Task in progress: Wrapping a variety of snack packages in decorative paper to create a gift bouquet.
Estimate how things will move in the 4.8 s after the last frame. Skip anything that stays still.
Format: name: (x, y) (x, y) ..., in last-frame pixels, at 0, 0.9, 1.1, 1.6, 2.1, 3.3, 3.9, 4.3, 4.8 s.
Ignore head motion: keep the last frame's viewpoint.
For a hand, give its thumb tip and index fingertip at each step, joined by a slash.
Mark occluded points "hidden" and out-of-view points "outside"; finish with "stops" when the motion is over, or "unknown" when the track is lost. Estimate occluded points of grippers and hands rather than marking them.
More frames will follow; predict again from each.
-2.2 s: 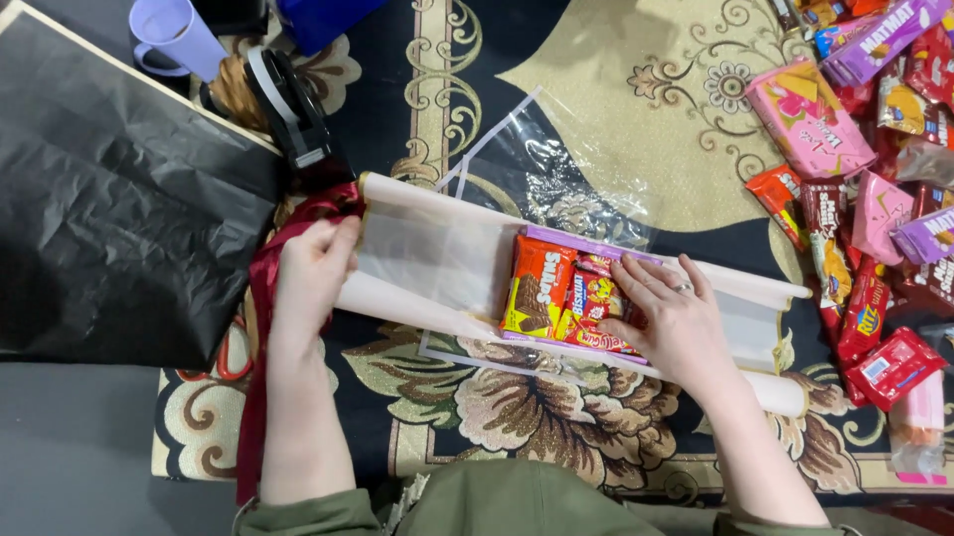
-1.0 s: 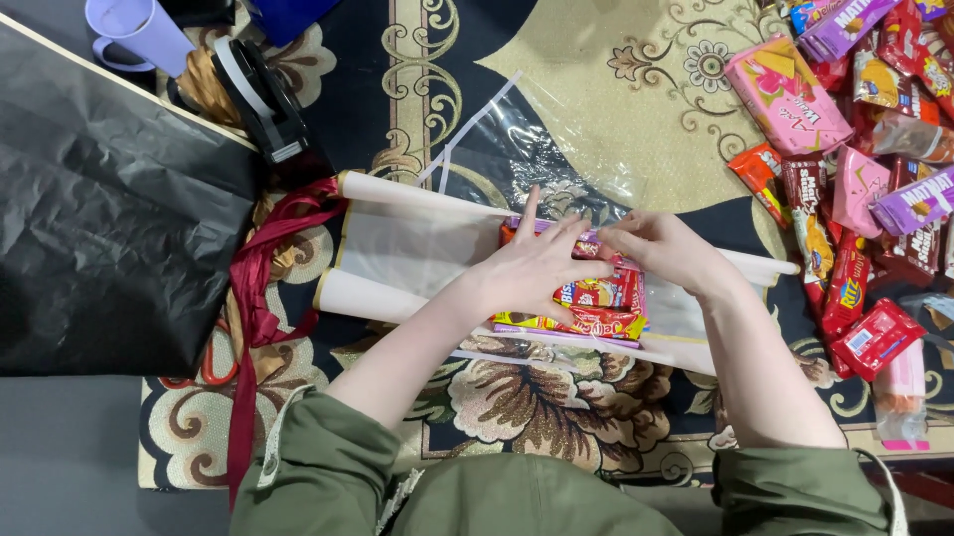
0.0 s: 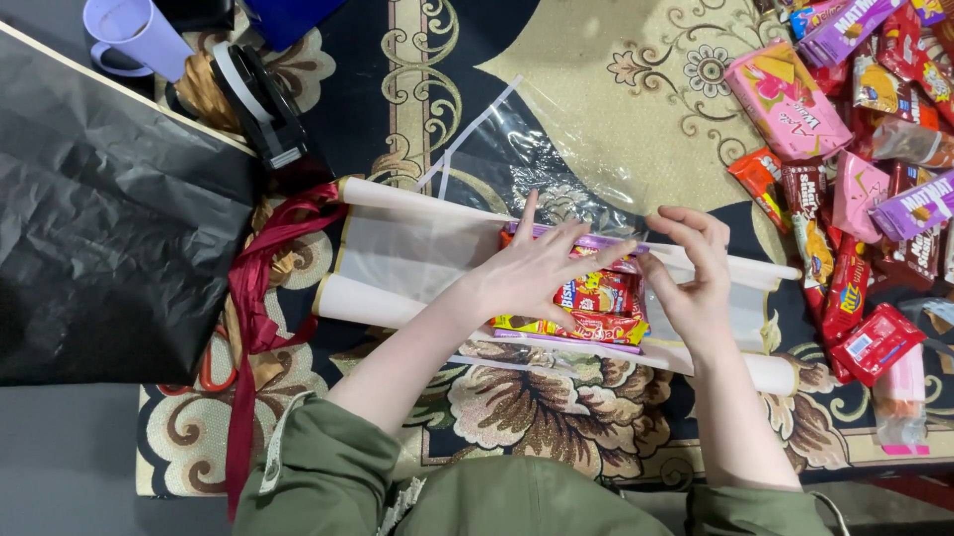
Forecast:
left hand: (577, 331)/(631, 241) (578, 330)/(632, 242) (578, 332)/(633, 241) (581, 329)/(631, 241) (583, 332)/(623, 252) (587, 328)/(626, 239) (584, 328)/(619, 222) (596, 332)/(594, 253) (585, 328)/(583, 257)
right hand: (643, 253)/(649, 221) (646, 257)/(652, 243) (640, 241)/(645, 237) (660, 227)/(658, 231) (657, 235)/(643, 237) (652, 223)/(646, 208) (675, 215)/(652, 214) (605, 256)/(612, 231) (631, 276)/(629, 265)

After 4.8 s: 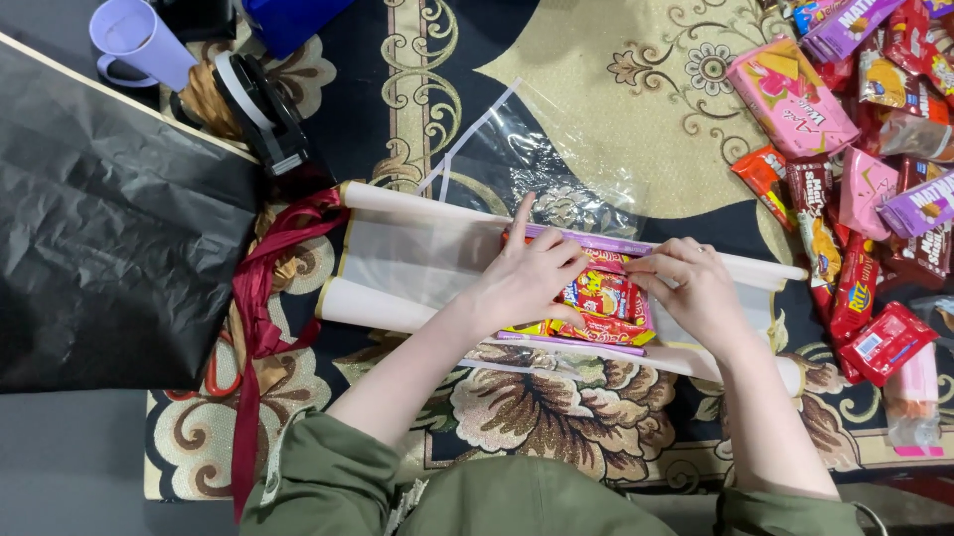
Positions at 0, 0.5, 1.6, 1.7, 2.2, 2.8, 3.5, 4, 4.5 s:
purple Matmat wafer pack: (584, 241) (588, 238) (601, 239) (601, 240) (604, 240) (593, 238) (577, 213) stops
small red-pink snack packet: (602, 259) (605, 256) (612, 256) (610, 257) (610, 255) (597, 252) (597, 252) (613, 240) (766, 203)
left hand: (586, 330)/(584, 259) (589, 336)/(584, 267) (590, 233)/(587, 243) (594, 234)/(588, 243) (601, 237)/(591, 244) (589, 260)/(584, 257) (580, 251)/(578, 247) (585, 243)/(560, 233) (552, 208)/(561, 201)
right hand: (633, 278)/(631, 267) (632, 278)/(632, 273) (636, 275)/(635, 267) (624, 274)/(619, 270) (604, 270)/(608, 254) (600, 262)/(604, 255) (627, 246)/(627, 242) (696, 251)/(674, 240) (795, 233)/(796, 235)

